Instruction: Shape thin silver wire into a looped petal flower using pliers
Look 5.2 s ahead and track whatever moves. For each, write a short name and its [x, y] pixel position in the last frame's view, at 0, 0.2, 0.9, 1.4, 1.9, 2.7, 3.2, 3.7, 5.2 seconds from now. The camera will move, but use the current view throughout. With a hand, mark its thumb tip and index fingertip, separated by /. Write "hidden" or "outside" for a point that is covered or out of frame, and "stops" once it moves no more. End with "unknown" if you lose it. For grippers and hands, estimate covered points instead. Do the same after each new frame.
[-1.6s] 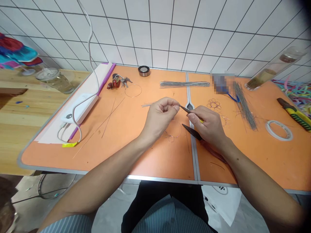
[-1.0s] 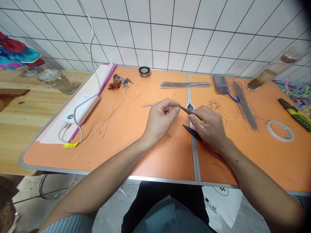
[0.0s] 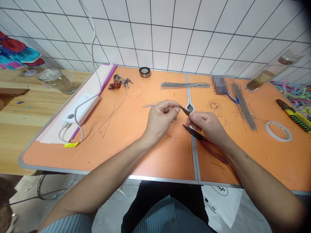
yellow-handled pliers: [190, 116] [190, 115] [191, 114] [191, 115] [190, 117] [189, 117] [190, 114] [191, 114] [211, 119]
thin silver wire ring: [179, 108] [179, 108] [180, 107] [180, 108] [179, 110] [177, 110] [179, 107] [180, 107] [177, 124]
right hand: [189, 113]/[189, 127] [189, 113]/[187, 127] [190, 113]/[187, 125] [190, 113]/[189, 127] [189, 114]/[188, 128] [185, 114]/[190, 127] [189, 112]/[187, 121] [189, 113]/[188, 122] [208, 118]/[211, 124]

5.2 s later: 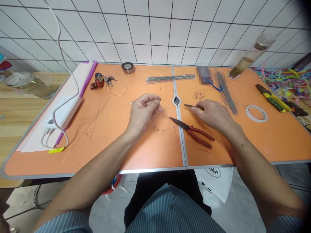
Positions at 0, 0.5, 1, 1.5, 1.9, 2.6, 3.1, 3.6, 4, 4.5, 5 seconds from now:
yellow-handled pliers: [195, 108] [194, 113] [202, 117] [202, 117] [202, 117] [202, 117] [202, 117] hidden hidden hidden hidden
thin silver wire ring: [161, 116] [162, 119] [157, 107] [169, 101] [165, 118] [161, 122] [157, 124] [161, 114] [163, 112] [163, 112] [164, 109]
looped silver wire petals: [158, 128] [158, 128] [158, 128] [158, 128] [158, 128] [153, 127] [151, 124] [151, 120] stops
left hand: [161, 101]/[160, 102] [166, 103]/[163, 105] [159, 97]/[154, 98] [159, 94]/[157, 98] [155, 113]/[156, 110] [155, 115]/[155, 114] [157, 113]/[156, 112] [159, 106]/[158, 105] [161, 108]/[161, 101] [163, 105]/[161, 106] [162, 105]/[162, 103]
right hand: [192, 107]/[196, 113] [190, 112]/[189, 112] [161, 107]/[156, 109] [170, 92]/[175, 95] [167, 112]/[171, 111] [164, 121]/[162, 120] [162, 120]/[164, 118] [164, 108]/[168, 109] [163, 107]/[168, 107] [162, 108]/[168, 108] [164, 106]/[170, 106]

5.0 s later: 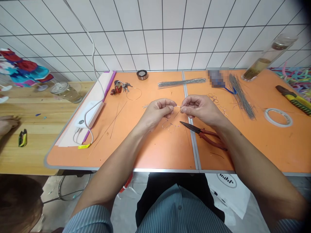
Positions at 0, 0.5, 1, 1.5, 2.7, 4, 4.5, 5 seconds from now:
thin silver wire ring: [178, 113] [177, 113] [178, 113] [179, 111] [179, 112] [180, 107] [181, 107] [177, 106]
left hand: [175, 109]/[176, 107] [175, 103]/[172, 109] [173, 101]/[174, 105] [174, 102]/[174, 105] [179, 105]/[175, 108] [177, 105]/[173, 107] [180, 107]/[175, 109] [177, 104]/[174, 107]
right hand: [178, 109]/[183, 110] [177, 110]/[182, 110] [181, 109]/[184, 108] [183, 109]/[185, 108] [181, 113]/[184, 111] [183, 99]/[190, 102] [183, 100]/[190, 102] [184, 106]/[182, 111]

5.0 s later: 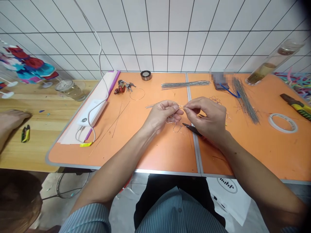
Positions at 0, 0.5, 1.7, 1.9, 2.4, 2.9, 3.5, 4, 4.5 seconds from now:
left hand: [182, 106]/[177, 109] [179, 103]/[174, 106] [178, 103]/[173, 106] [179, 103]/[174, 106] [178, 103]/[174, 106] [178, 103]/[174, 106] [175, 101]/[171, 103] [177, 100]/[172, 101] [179, 101]/[174, 102]
right hand: [188, 108]/[186, 113] [183, 115]/[181, 120] [183, 115]/[181, 119] [183, 115]/[181, 120] [183, 115]/[181, 122] [183, 116]/[183, 123] [183, 114]/[180, 120] [182, 111]/[181, 114] [181, 114]/[178, 116]

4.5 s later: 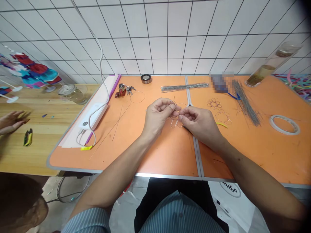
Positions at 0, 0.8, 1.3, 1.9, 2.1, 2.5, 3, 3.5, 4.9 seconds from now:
left hand: [178, 105]/[173, 105] [178, 102]/[177, 108] [178, 102]/[177, 110] [179, 107]/[177, 110] [177, 106]/[177, 108] [178, 106]/[176, 110] [175, 105]/[174, 108] [176, 105]/[173, 109] [175, 103]/[171, 109]

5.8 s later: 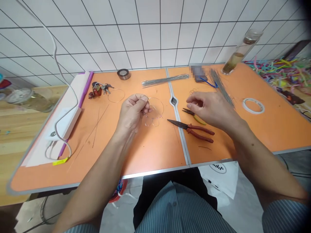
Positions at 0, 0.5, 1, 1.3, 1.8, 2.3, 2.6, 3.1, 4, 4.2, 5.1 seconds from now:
yellow-handled pliers: [193, 115] [195, 114] [194, 112] [191, 95] [162, 92] [171, 94] [164, 94] [159, 99] [154, 100] [154, 99] [157, 98]
thin silver wire ring: [155, 107] [157, 108] [158, 109] [160, 110] [157, 111] [156, 115] [156, 117] [157, 117] [152, 99] stops
looped silver wire petals: [151, 119] [152, 120] [153, 120] [153, 120] [151, 122] [148, 125] [148, 126] [149, 127] [147, 113] stops
left hand: [151, 95]/[146, 102] [151, 94]/[146, 102] [152, 95]/[148, 102] [155, 98]/[151, 103] [151, 96]/[146, 102] [153, 100]/[148, 105] [154, 101]/[149, 106] [155, 102]/[149, 107] [139, 90]/[140, 96] stops
right hand: [190, 106]/[187, 107] [196, 119]/[199, 114] [197, 118]/[200, 117] [189, 106]/[198, 105] [168, 94]/[163, 105] [174, 100]/[177, 98] [175, 99]/[177, 95] [173, 98]/[173, 93] [160, 107]/[169, 109] [158, 106]/[167, 109] [156, 107]/[167, 110]

